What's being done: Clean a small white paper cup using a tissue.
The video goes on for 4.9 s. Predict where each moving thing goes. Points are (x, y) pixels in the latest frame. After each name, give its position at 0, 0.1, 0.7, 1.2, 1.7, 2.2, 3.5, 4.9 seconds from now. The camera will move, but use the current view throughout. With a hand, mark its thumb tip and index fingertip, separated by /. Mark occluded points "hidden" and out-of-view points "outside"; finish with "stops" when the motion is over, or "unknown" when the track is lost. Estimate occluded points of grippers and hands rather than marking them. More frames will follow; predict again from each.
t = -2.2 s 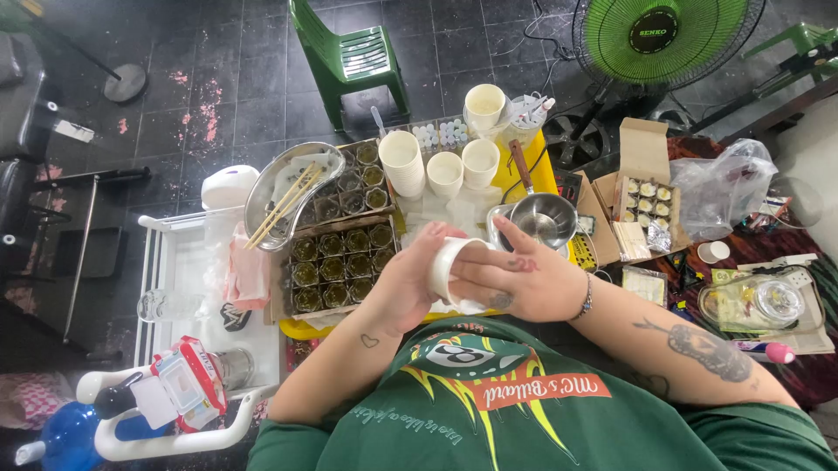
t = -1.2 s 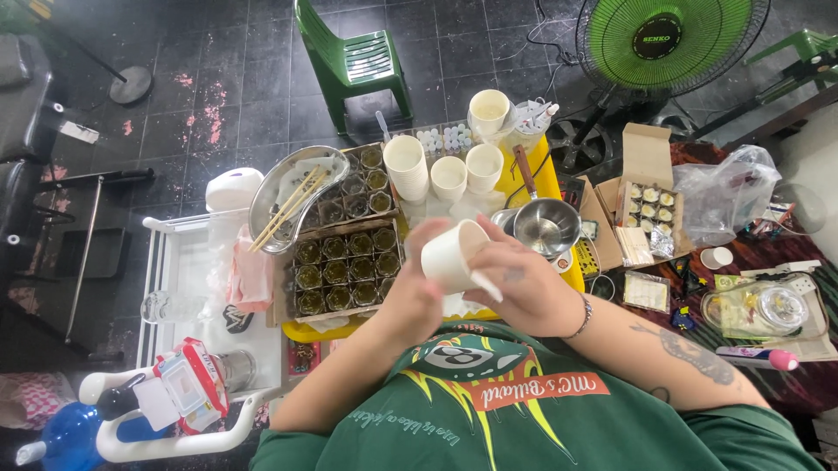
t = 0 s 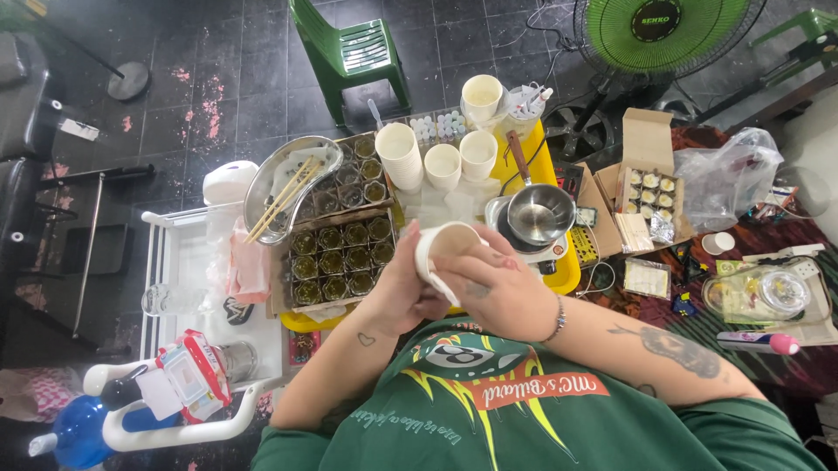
small white paper cup: (448, 256) (450, 268) (451, 268) (457, 294) (444, 254) (483, 285) (463, 270) (500, 262)
crumpled white tissue: (439, 277) (452, 302) (437, 269) (492, 263) (475, 281) (511, 235) (444, 255) (457, 236)
left hand: (408, 223)/(452, 255) (420, 233)/(462, 267) (418, 235)/(450, 239) (449, 248)/(472, 269) (430, 270)/(426, 227) (480, 301)/(467, 290) (467, 275)/(473, 271) (485, 286)/(490, 294)
right hand: (464, 299)/(436, 277) (466, 306)/(437, 290) (466, 305)/(439, 288) (495, 312)/(460, 294) (459, 306)/(445, 278) (489, 253)/(482, 247) (476, 290)/(457, 268) (526, 225)/(474, 232)

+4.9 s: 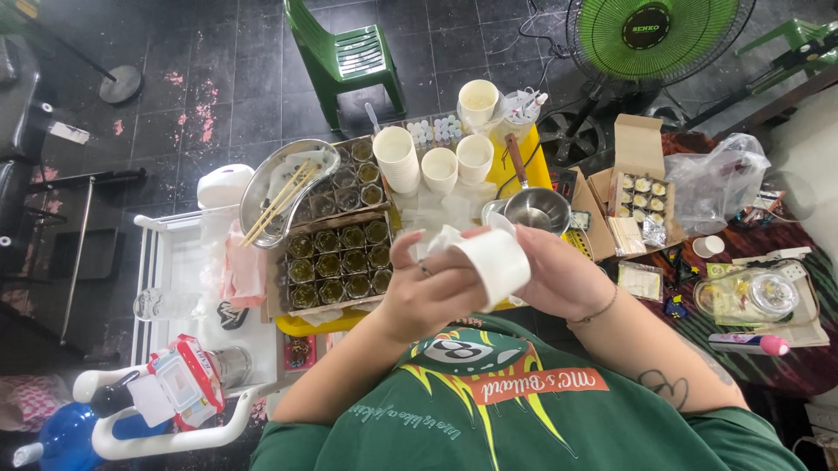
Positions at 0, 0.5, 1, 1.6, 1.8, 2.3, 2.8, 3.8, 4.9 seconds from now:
small white paper cup: (495, 264) (466, 229) (444, 171) (439, 166) stops
small white paper cup: (475, 153) (475, 153) (475, 153) (475, 153) (475, 153) (476, 157) (475, 148) (442, 208) (469, 209)
crumpled white tissue: (452, 238) (497, 228) (561, 245) (573, 284) (572, 286) (571, 293) (560, 300) (477, 218) hidden
left hand: (480, 288)/(484, 296) (480, 262)/(475, 250) (443, 201)/(450, 192) (457, 184)/(448, 172) (476, 178)/(475, 157) (475, 176)/(478, 176) (486, 168)/(471, 170) (443, 221)/(437, 190) (467, 224)/(468, 190)
right hand: (521, 227)/(469, 234) (495, 260)/(483, 227) (588, 241)/(561, 233) (595, 278)/(568, 271) (592, 279)/(564, 273) (590, 288)/(564, 280) (573, 292)/(548, 288) (471, 308)/(472, 232) (477, 310)/(478, 232)

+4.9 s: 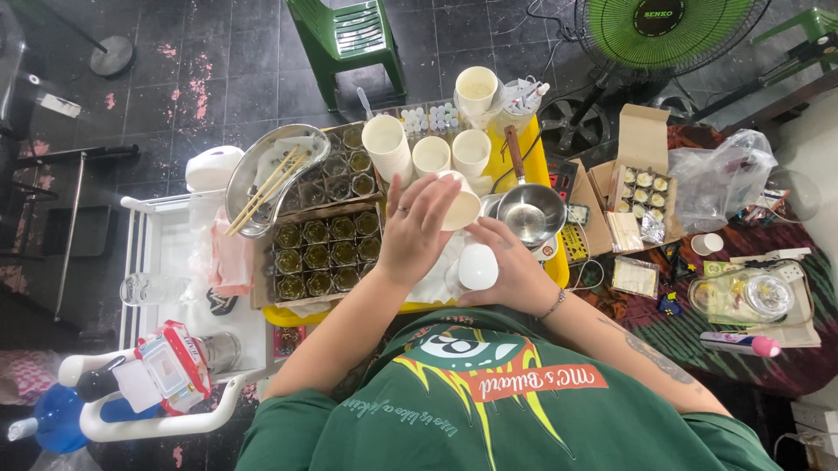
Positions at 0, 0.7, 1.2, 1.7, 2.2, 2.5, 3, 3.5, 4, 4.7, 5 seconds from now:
small white paper cup: (456, 203) (445, 237) (436, 271) (441, 251) (440, 263) (436, 257) (429, 252) (440, 267) (426, 271) (408, 242) (418, 250)
crumpled white tissue: hidden (491, 200) (471, 246) (464, 269) (456, 293) (452, 307) (448, 290) (457, 311) (441, 320) (428, 293) (431, 299)
left hand: (456, 217)/(455, 183) (452, 261)/(425, 209) (440, 309)/(450, 237) (463, 283)/(444, 246) (417, 250)/(452, 231) (417, 253)/(445, 224) (441, 286)/(421, 227) (411, 229)/(449, 236) (388, 232)/(434, 238) (374, 250)/(401, 211) (376, 251)/(440, 244)
right hand: (463, 304)/(468, 225) (473, 289)/(486, 216) (459, 325)/(451, 287) (483, 337)/(434, 275) (446, 339)/(444, 289) (451, 308)/(443, 276) (456, 290)/(432, 284) (467, 305)/(434, 285) (445, 279)/(422, 282) (438, 295)/(412, 268) (452, 282)/(420, 269)

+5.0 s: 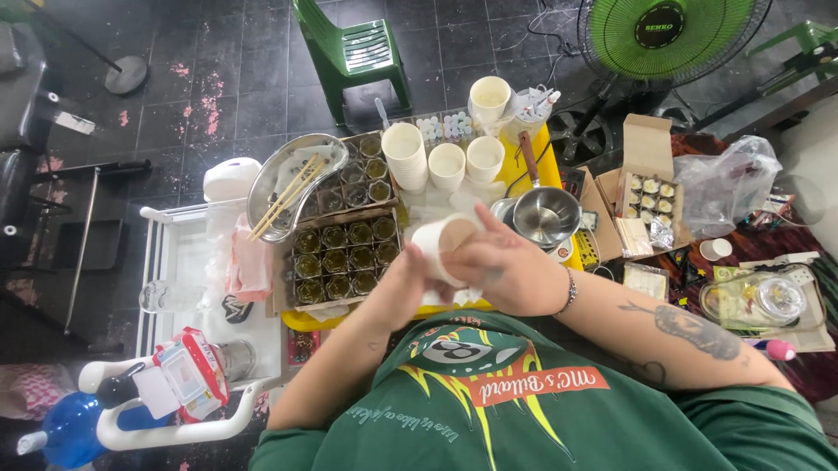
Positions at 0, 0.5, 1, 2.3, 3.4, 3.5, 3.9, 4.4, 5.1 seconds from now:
small white paper cup: (443, 249) (446, 259) (431, 245) (420, 287) (385, 333) (395, 332) (425, 273) (480, 263) (510, 252)
crumpled white tissue: (456, 297) (459, 307) (464, 261) hidden (435, 306) (440, 294) (441, 273) (510, 240) (538, 277)
left hand: (404, 248)/(462, 243) (418, 248)/(448, 237) (454, 276)/(416, 225) (413, 247)/(439, 282) (364, 347)/(369, 327) (374, 347)/(379, 337) (423, 283)/(431, 273) (483, 297)/(478, 288) (506, 259)/(507, 253)
right hand: (476, 280)/(445, 266) (472, 311)/(440, 284) (448, 265)/(434, 264) (436, 316)/(406, 292) (424, 330)/(420, 321) (431, 302)/(417, 299) (452, 275)/(451, 262) (496, 235)/(472, 229) (521, 267)/(509, 245)

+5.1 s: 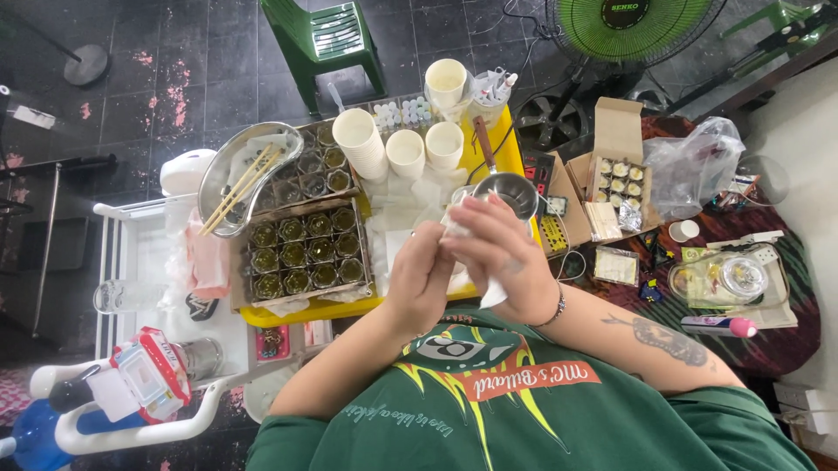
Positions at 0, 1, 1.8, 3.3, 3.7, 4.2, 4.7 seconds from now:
small white paper cup: (457, 242) (492, 243) (476, 212) (398, 139) stops
small white paper cup: (444, 141) (444, 141) (444, 141) (430, 141) (430, 123) (384, 196) (405, 201)
crumpled white tissue: (482, 268) (521, 241) (529, 243) (568, 254) (568, 256) (525, 255) (475, 210)
left hand: (454, 250)/(454, 244) (494, 283)/(490, 275) (459, 254)/(466, 249) (433, 160)/(434, 160) (443, 141)/(435, 142) (362, 200)/(372, 192) (420, 223)/(396, 182)
right hand: (466, 258)/(451, 237) (520, 249)/(493, 216) (520, 227)/(485, 213) (598, 246)/(562, 242) (596, 247)/(558, 246) (544, 250)/(524, 241) (484, 242)/(467, 213)

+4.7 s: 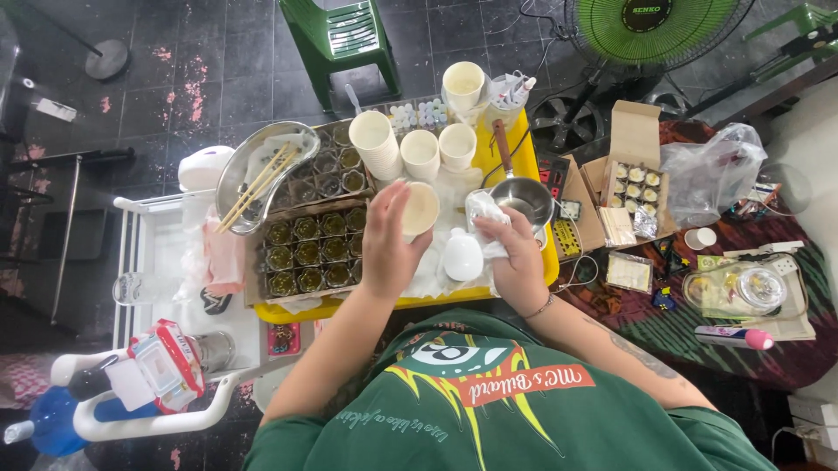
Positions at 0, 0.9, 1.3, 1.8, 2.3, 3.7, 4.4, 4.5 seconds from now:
small white paper cup: (416, 209) (447, 182) (433, 186) (396, 255) (373, 256) (372, 255) (349, 240) (355, 241)
crumpled white tissue: (486, 220) (464, 217) (467, 207) (419, 239) hidden hidden hidden hidden
left hand: (431, 232)/(409, 191) (450, 213)/(466, 194) (443, 211)/(436, 171) (407, 291)/(369, 191) (375, 244)/(376, 205) (361, 211)/(387, 222) (354, 262)/(352, 221) (339, 243)/(360, 213)
right hand: (495, 253)/(478, 223) (437, 273)/(450, 228) (444, 293)/(457, 208) (444, 254)/(445, 236) (396, 299)/(378, 282) (392, 297)/(354, 272) (380, 318)/(356, 267) (376, 324)/(364, 271)

